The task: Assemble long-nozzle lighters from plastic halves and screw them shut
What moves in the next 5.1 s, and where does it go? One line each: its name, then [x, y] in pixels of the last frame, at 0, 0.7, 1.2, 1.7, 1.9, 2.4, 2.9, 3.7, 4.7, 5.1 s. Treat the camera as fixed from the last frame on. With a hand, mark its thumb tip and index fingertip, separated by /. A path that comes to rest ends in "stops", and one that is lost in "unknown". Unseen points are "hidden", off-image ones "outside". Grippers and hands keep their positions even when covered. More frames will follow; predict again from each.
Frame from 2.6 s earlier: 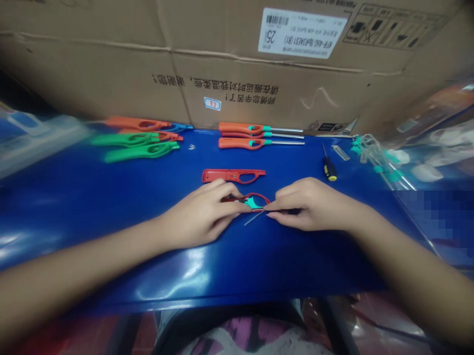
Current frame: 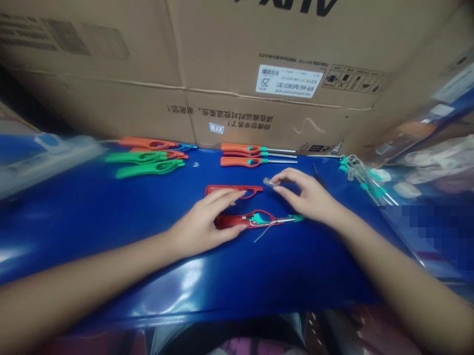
small clear gas tank: [272, 183] [245, 210] [243, 217] stops
left hand: [242, 226]/[249, 195] [242, 218]/[249, 208] [242, 223]/[251, 221] [239, 222]/[243, 217] [239, 222]/[242, 216] [238, 219]/[243, 218] stops
right hand: [275, 187]/[272, 185] [258, 216]/[253, 207] [260, 224]/[249, 215] [264, 233]/[264, 236] [261, 226]/[259, 225] [257, 217]/[260, 220] stops

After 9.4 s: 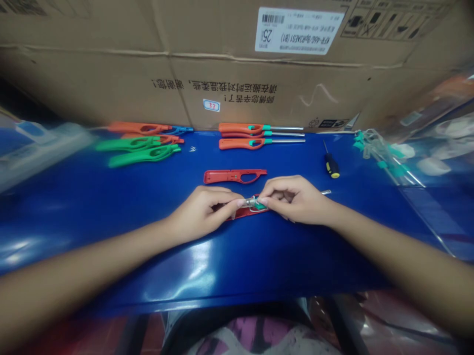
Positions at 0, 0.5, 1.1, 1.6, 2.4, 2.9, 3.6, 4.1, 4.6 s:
left hand: [243, 203]/[242, 215] [244, 205]/[246, 213] [244, 204]/[245, 211] [244, 204]/[245, 213] [246, 203]/[246, 211] [245, 202]/[246, 212] [235, 212]/[239, 207] stops
right hand: [259, 203]/[262, 207] [259, 203]/[260, 208] [259, 202]/[261, 204] [257, 204]/[259, 209] [258, 205]/[261, 207] [256, 204]/[262, 208] [261, 187]/[257, 195] [267, 187]/[263, 190] [266, 211]/[256, 201]

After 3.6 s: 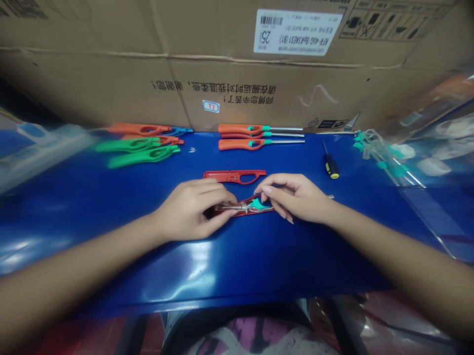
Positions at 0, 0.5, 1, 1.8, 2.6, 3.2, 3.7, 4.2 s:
left hand: [234, 213]/[238, 208] [231, 211]/[236, 211] [234, 212]/[237, 211] [233, 211]/[238, 211] [228, 214]/[235, 212] [225, 211]/[231, 208] [231, 214]/[250, 208] [234, 215]/[256, 207]
right hand: [260, 188]/[256, 195] [265, 188]/[262, 191] [265, 212]/[255, 202] [266, 212]/[249, 203] [265, 218]/[244, 206] [267, 206]/[251, 197] [267, 206]/[259, 205] [267, 206]/[257, 205]

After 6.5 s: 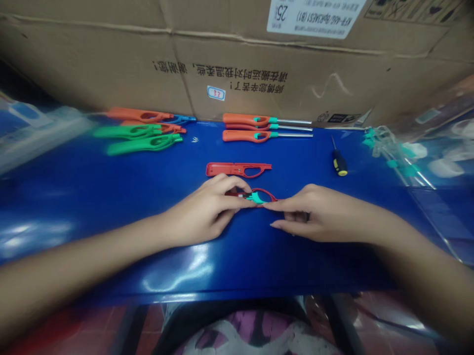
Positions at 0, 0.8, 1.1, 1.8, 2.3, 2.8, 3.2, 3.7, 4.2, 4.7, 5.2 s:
red plastic lighter cover half: [238, 170] [238, 170] [238, 170] [238, 170] [242, 171] [248, 177] [249, 176] [249, 189] [249, 195] stops
left hand: [237, 207]/[261, 208] [239, 207]/[263, 206] [238, 206]/[263, 206] [239, 206]/[262, 205] [228, 180]/[240, 173] [233, 183]/[243, 176] [232, 185]/[241, 171] [232, 201]/[236, 184] [232, 206]/[237, 192] stops
right hand: [276, 227]/[262, 220] [274, 222]/[274, 225] [275, 221]/[273, 224] [274, 216]/[271, 221] [285, 181]/[264, 180] [277, 182]/[275, 179] [279, 177]/[275, 176] [268, 195]/[260, 178] [267, 204]/[265, 191] [267, 207]/[274, 194] [264, 208]/[259, 194]

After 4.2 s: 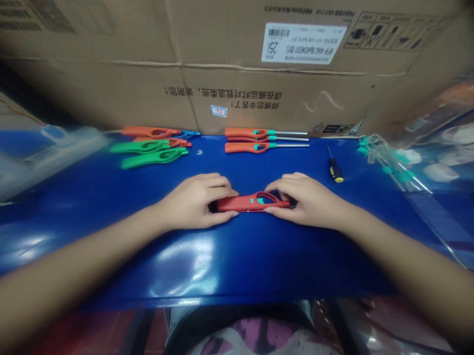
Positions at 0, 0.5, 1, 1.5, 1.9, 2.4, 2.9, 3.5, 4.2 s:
red lighter body with teal trigger and metal nozzle: [253, 209] [253, 210] [253, 210] [254, 209] [253, 210] [253, 205] [253, 195] [254, 206] [256, 197]
red plastic lighter cover half: [250, 202] [251, 203] [251, 203] [251, 203] [252, 204] [251, 201] [251, 191] [253, 202] [254, 193]
left hand: [235, 213]/[240, 199] [235, 213]/[242, 200] [235, 213]/[242, 200] [233, 213]/[242, 201] [234, 214]/[241, 200] [237, 209]/[240, 203] [234, 203]/[238, 196] [243, 215]/[246, 207] [242, 204]/[246, 197]
right hand: [268, 210]/[266, 198] [268, 213]/[274, 201] [265, 214]/[260, 201] [265, 214]/[262, 201] [266, 213]/[260, 200] [268, 210]/[264, 204] [274, 197]/[274, 192] [266, 208]/[267, 203] [272, 196]/[274, 195]

